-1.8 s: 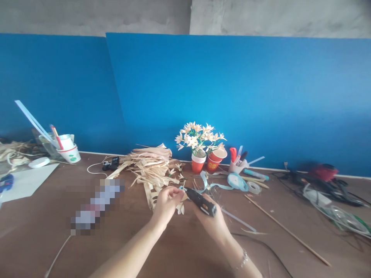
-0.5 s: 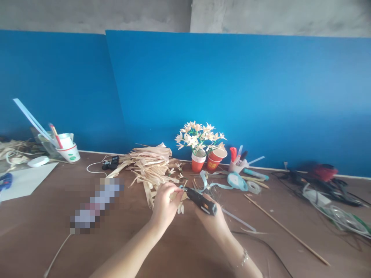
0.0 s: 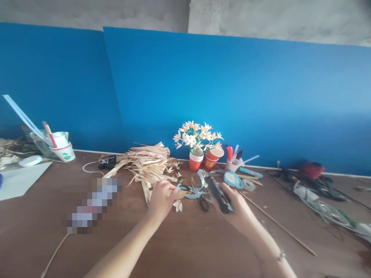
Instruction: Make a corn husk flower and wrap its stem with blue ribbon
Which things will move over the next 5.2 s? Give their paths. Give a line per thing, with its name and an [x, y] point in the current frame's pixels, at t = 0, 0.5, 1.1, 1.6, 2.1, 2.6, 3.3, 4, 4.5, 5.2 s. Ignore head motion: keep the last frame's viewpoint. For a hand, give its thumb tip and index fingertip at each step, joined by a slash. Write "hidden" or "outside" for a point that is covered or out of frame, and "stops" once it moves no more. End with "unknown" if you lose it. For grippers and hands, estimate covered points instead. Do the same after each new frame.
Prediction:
black hot glue gun: [218, 195] [220, 208] [222, 209] [222, 209] [222, 209] [222, 209] [222, 207] [193, 189] [191, 186] [177, 181]
long translucent glue stick: [235, 215] [235, 215] [235, 215] [235, 215] [235, 215] [235, 215] [235, 215] [235, 215] [235, 215] [220, 205]
small corn husk flower on a stem: [177, 186] [176, 183] [175, 183] [182, 188] [183, 189] [184, 189] [186, 186] [186, 189] [188, 190] hidden
small corn husk petal: [180, 205] [180, 205] [179, 205] [185, 188] [184, 189] [185, 188] hidden hidden hidden hidden
left hand: [175, 189]/[176, 193] [173, 186]/[174, 189] [174, 186]/[175, 190] [182, 190]/[182, 194] [185, 193]/[184, 196] [186, 194]/[184, 198] [187, 192]/[185, 195] [186, 192]/[187, 188] [192, 198]/[197, 193] [181, 185]/[186, 188]
right hand: [214, 201]/[214, 196] [229, 221]/[226, 211] [187, 206]/[184, 207] [188, 186]/[188, 191] [186, 186]/[187, 190] [185, 187]/[187, 192] [235, 221]/[231, 214] [193, 198]/[193, 196] [187, 202]/[186, 195] [223, 202]/[219, 203]

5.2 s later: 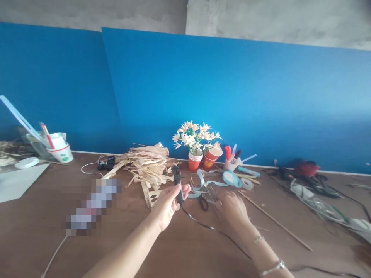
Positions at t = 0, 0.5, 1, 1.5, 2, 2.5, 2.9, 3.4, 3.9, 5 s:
black hot glue gun: [177, 181] [177, 178] [180, 179] [181, 180] [184, 182] [188, 185] [188, 185] [200, 185] [211, 185] [210, 182]
long translucent glue stick: [219, 203] [215, 200] [197, 186] [197, 188] [200, 194] [203, 197] [217, 216] [233, 218] [249, 219] [247, 205]
small corn husk flower on a stem: hidden hidden hidden hidden hidden hidden hidden [187, 189] [187, 188] [192, 196]
left hand: [181, 185]/[186, 188] [185, 185]/[186, 187] [184, 190]/[183, 195] [184, 192]/[182, 198] [186, 195]/[186, 196] [190, 199]/[190, 196] [193, 199]/[195, 195] [186, 194]/[188, 192] [183, 198]/[186, 203] [191, 200]/[189, 202]
right hand: [223, 201]/[219, 203] [223, 204]/[221, 206] [208, 193]/[201, 192] [206, 195]/[200, 194] [204, 199]/[206, 205] [201, 197]/[203, 209] [195, 198]/[192, 188] unknown

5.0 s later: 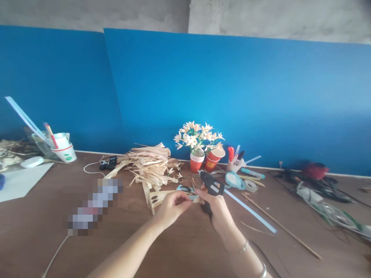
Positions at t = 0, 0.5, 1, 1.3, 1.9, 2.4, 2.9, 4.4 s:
black hot glue gun: [212, 185] [212, 187] [209, 193] [211, 193] [194, 202] [194, 202] [196, 201] [198, 198]
long translucent glue stick: [250, 210] [247, 216] [236, 239] [237, 240] [227, 239] [229, 239] [235, 237] [240, 223]
small corn husk flower on a stem: [193, 198] [191, 194] [191, 194] [184, 187] [180, 183] [180, 184] [180, 184] [169, 179]
left hand: [192, 202]/[190, 204] [190, 197]/[188, 201] [191, 197]/[186, 203] [182, 188]/[180, 194] [177, 188]/[177, 190] [177, 188]/[177, 190] [176, 188]/[177, 191] [166, 182]/[167, 184]
right hand: [198, 189]/[202, 190] [196, 193]/[201, 191] [197, 192]/[198, 193] [199, 192]/[200, 191] [187, 203]/[186, 204] [187, 202]/[186, 204] [187, 201]/[186, 203] [188, 200]/[186, 201]

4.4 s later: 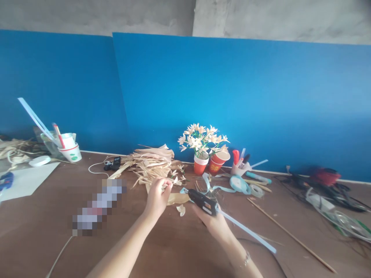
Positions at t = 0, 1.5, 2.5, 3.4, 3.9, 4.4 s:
black hot glue gun: [203, 202] [165, 198] [168, 198] [171, 197] [173, 192] [176, 190]
long translucent glue stick: [248, 230] [188, 204] [190, 204] [194, 203] [195, 199] [199, 203]
small corn husk flower on a stem: [173, 181] [158, 179] stops
left hand: [170, 184]/[171, 187] [154, 179]/[156, 181] [157, 182]/[160, 183] stops
right hand: [193, 204]/[190, 205] [169, 205]/[169, 204] [173, 204]/[172, 204] [174, 202]/[173, 200] [176, 199]/[176, 198] [174, 194]/[176, 194]

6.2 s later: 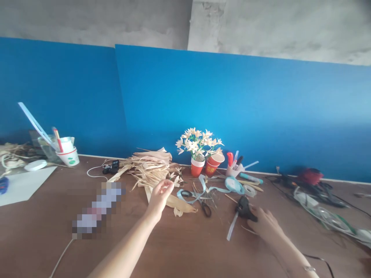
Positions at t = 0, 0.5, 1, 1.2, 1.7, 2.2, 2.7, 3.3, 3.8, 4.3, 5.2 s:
black hot glue gun: [245, 209] [246, 209] [246, 209] [246, 209] [246, 209] [246, 209] [246, 209] [245, 209] [244, 209] [241, 194] [198, 203]
long translucent glue stick: [232, 226] [233, 224] [233, 224] [233, 224] [233, 224] [233, 224] [233, 224] [233, 224] [234, 229] [288, 230] [234, 240]
small corn husk flower on a stem: [176, 182] [176, 181] [178, 183] [177, 183] [182, 190] [183, 191] [184, 191] [183, 187] [181, 184] [182, 183] [182, 187]
small corn husk petal: [180, 212] [180, 212] [178, 212] [177, 212] [185, 191] [186, 192] [187, 191] hidden hidden hidden hidden
left hand: [173, 184]/[173, 186] [173, 183]/[172, 185] [174, 186]/[173, 188] [173, 186]/[173, 188] [178, 193]/[178, 196] [179, 195]/[180, 198] [180, 196]/[181, 198] [178, 189]/[178, 192] stops
right hand: [253, 219]/[251, 209] [192, 199]/[188, 194] [177, 210]/[177, 211] [179, 209]/[176, 212] [189, 194]/[186, 194] [190, 194]/[186, 195] [192, 195]/[187, 193] [234, 192]/[233, 184] [255, 222]/[251, 209] [227, 200]/[228, 199] [191, 207]/[190, 207]

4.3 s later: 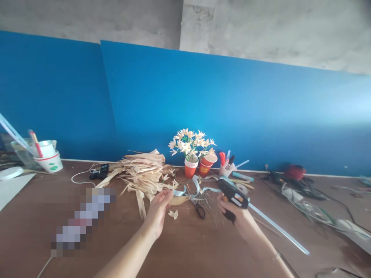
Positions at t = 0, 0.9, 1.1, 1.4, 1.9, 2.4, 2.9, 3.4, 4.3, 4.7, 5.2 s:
black hot glue gun: [233, 194] [191, 206] [191, 206] [190, 206] [201, 198] [237, 210] stops
long translucent glue stick: [278, 229] [227, 241] [226, 241] [225, 242] [229, 238] [225, 230] [221, 220] stops
small corn husk flower on a stem: [174, 186] [175, 190] [175, 190] [175, 189] [181, 191] [170, 185] [170, 186] [171, 186] [175, 190] [175, 190] [173, 186]
small corn husk petal: [171, 213] [171, 213] [171, 213] [171, 213] [171, 213] [171, 213] [171, 213] [175, 204] [177, 191] [177, 190] hidden
right hand: [220, 200]/[221, 200] [184, 210]/[184, 210] [185, 211]/[183, 209] [184, 211]/[183, 210] [193, 205]/[195, 205] [244, 221]/[244, 210] [177, 212]/[171, 211] [177, 207]/[174, 209] [179, 191]/[180, 192] [179, 190]/[179, 192] [191, 185]/[190, 189]

